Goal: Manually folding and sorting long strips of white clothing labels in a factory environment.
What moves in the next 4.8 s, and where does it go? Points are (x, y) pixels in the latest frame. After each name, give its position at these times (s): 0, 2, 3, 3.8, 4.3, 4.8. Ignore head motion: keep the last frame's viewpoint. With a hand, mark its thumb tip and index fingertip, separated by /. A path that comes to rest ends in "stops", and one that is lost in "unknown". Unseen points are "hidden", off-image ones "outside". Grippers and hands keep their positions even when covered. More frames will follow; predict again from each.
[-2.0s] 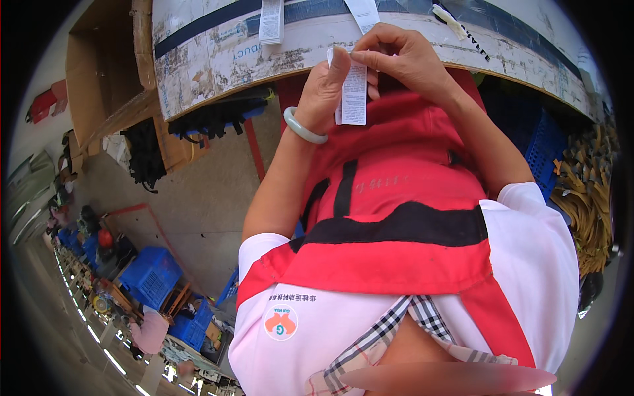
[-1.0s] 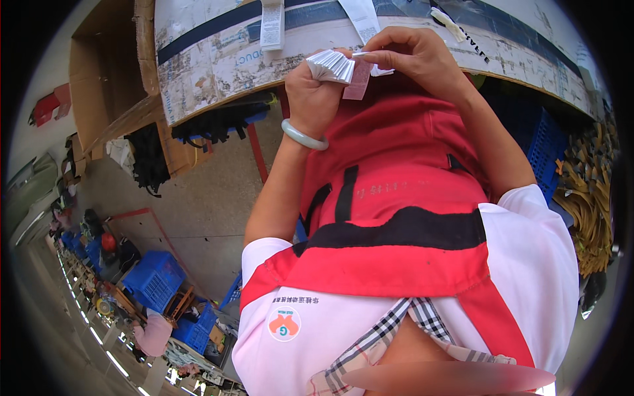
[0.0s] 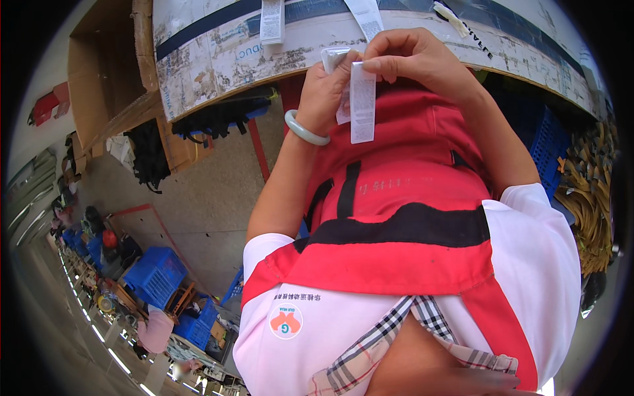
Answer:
white printed label strip: (367, 18) (368, 54) (371, 81) (368, 103) hidden hidden
white printed label strip: hidden hidden hidden (376, 40) (371, 37) (364, 59)
left hand: (354, 52)/(366, 62) (350, 59)/(356, 48) (358, 65)/(359, 59) (363, 65)/(374, 71) (353, 54)/(353, 49) (345, 48)/(350, 37)
right hand: (369, 68)/(367, 73) (377, 48)/(372, 43) (373, 67)/(372, 60) (378, 29)/(375, 24) (376, 30)/(378, 25) (376, 43)/(377, 36)

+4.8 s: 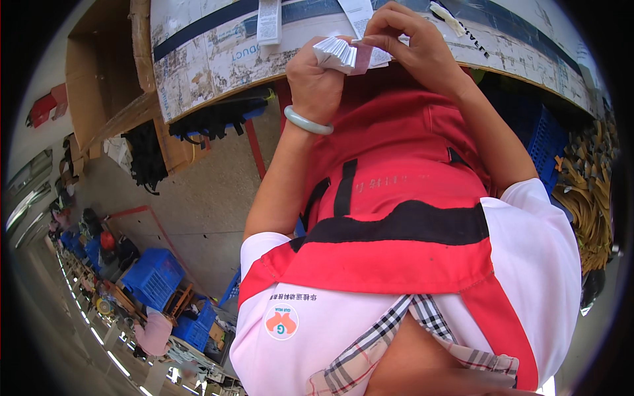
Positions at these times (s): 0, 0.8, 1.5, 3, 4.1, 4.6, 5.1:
bundle of folded white labels: (335, 55) (331, 65) (341, 76) (312, 14) (326, 44) (334, 53) (331, 62)
white printed label strip: (361, 58) (365, 63) (358, 99) hidden hidden hidden hidden
white printed label strip: hidden hidden hidden (353, 16) (367, 26) (353, 57) (362, 70)
left hand: (342, 48)/(347, 36) (348, 68)/(351, 55) (355, 62)/(371, 74) (317, 21)/(320, 13) (333, 55)/(343, 38) (342, 51)/(346, 38) (348, 63)/(349, 49)
right hand: (372, 42)/(373, 36) (374, 52)/(369, 48) (364, 61)/(359, 60) (412, 10)/outside (370, 29)/(362, 15) (370, 42)/(362, 33) (370, 53)/(366, 45)

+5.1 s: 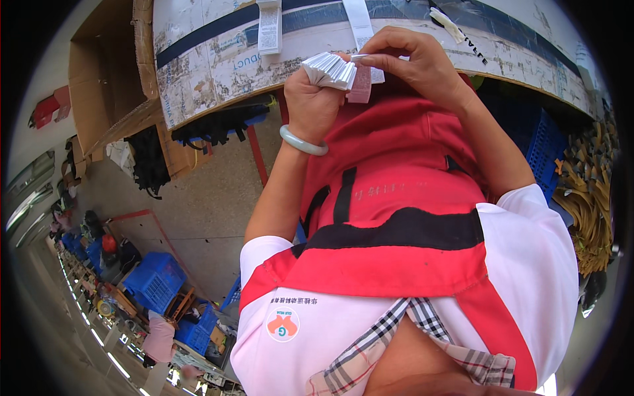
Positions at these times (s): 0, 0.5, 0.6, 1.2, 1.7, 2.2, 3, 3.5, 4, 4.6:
bundle of folded white labels: (330, 71) (328, 74) (332, 74) (343, 93) (324, 65) (326, 69) (342, 89) (322, 67) (327, 71) (329, 74)
white printed label strip: (360, 25) (360, 25) (360, 25) (360, 25) (351, 69) (355, 75) hidden hidden hidden hidden
white printed label strip: hidden hidden hidden hidden hidden (360, 34) (360, 34) (363, 65) (359, 68) (368, 113)
left hand: (347, 72)/(348, 59) (349, 73)/(347, 61) (347, 74)/(351, 63) (351, 67)/(367, 74) (339, 69)/(341, 56) (342, 71)/(346, 58) (354, 73)/(367, 75) (342, 62)/(336, 46) (342, 71)/(345, 60) (349, 71)/(354, 70)
right hand: (369, 63)/(364, 55) (372, 66)/(368, 61) (370, 67)/(366, 64) (370, 27)/(366, 20) (365, 55)/(357, 46) (369, 61)/(365, 55) (364, 30)/(361, 26) (365, 52)/(357, 45) (365, 58)/(360, 56) (368, 81)/(366, 84)

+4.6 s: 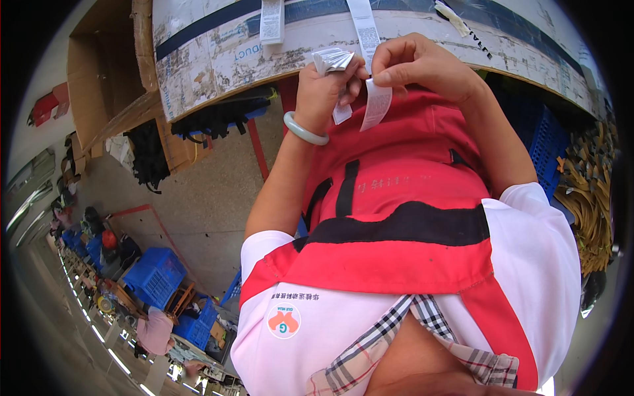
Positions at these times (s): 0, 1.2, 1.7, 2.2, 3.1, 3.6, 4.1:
bundle of folded white labels: (333, 64) (307, 58) (305, 51) (339, 58) (336, 66) stops
white printed label strip: (365, 28) (356, 20) (360, 62) (377, 69) (372, 69) (370, 75) (376, 114)
left hand: (354, 61)/(359, 61) (332, 56)/(332, 53) (324, 52)/(323, 39) (364, 61)/(360, 50) (354, 69)/(357, 55) (354, 72)/(357, 59) (359, 63)/(367, 68)
right hand: (374, 71)/(372, 75) (351, 25)/(354, 21) (362, 45)/(364, 36) (385, 50)/(379, 47) (380, 60)/(374, 55) (379, 60)/(375, 58) (390, 96)/(391, 100)

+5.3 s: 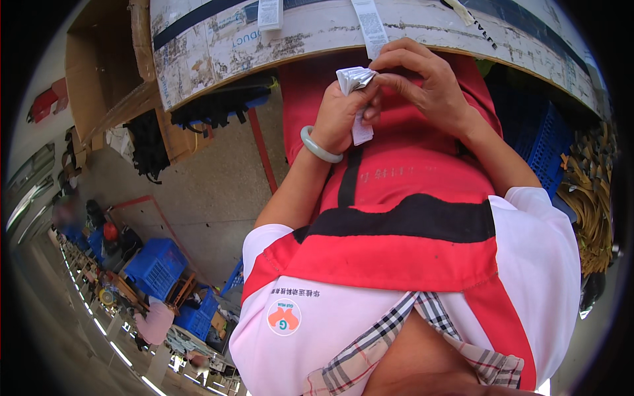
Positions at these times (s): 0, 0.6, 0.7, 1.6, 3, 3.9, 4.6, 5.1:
bundle of folded white labels: (356, 83) (359, 87) (359, 86) (361, 89) stops
left hand: (375, 84)/(376, 85) (378, 90)/(378, 92) (379, 91)/(379, 93) (385, 95)/(383, 97) stops
right hand: (385, 77)/(380, 66) (388, 81)/(387, 75) (388, 82)/(388, 76) (386, 79)/(388, 77) (380, 87)/(383, 83) (388, 94)/(387, 86) stops

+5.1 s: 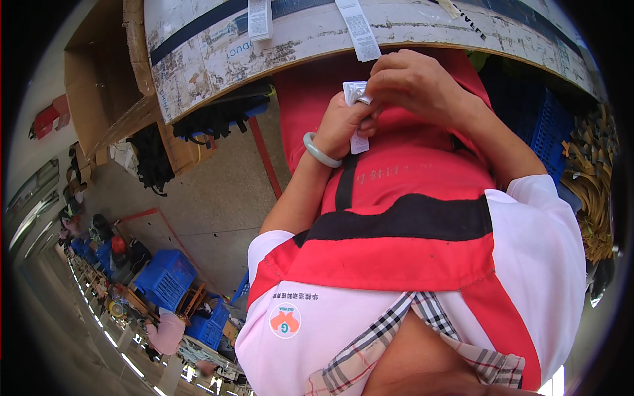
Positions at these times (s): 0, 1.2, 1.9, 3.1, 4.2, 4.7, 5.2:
bundle of folded white labels: (357, 95) (359, 97) (358, 97) (360, 100) (343, 77) (322, 43) (315, 53)
white printed label strip: (358, 26) (358, 26) (358, 26) (358, 26) (358, 26) (344, 56) (350, 48)
left hand: (376, 99)/(375, 102) (378, 100)/(377, 102) (375, 94)/(382, 100) (385, 101)/(389, 110) (364, 75)/(369, 80) (332, 40)/(334, 24) (337, 49)/(335, 39)
right hand: (379, 95)/(378, 90) (379, 93)/(377, 88) (383, 85)/(384, 79) (368, 88)/(370, 91) (376, 11)/(373, 4) (350, 27)/(344, 22) (356, 37)/(351, 32)

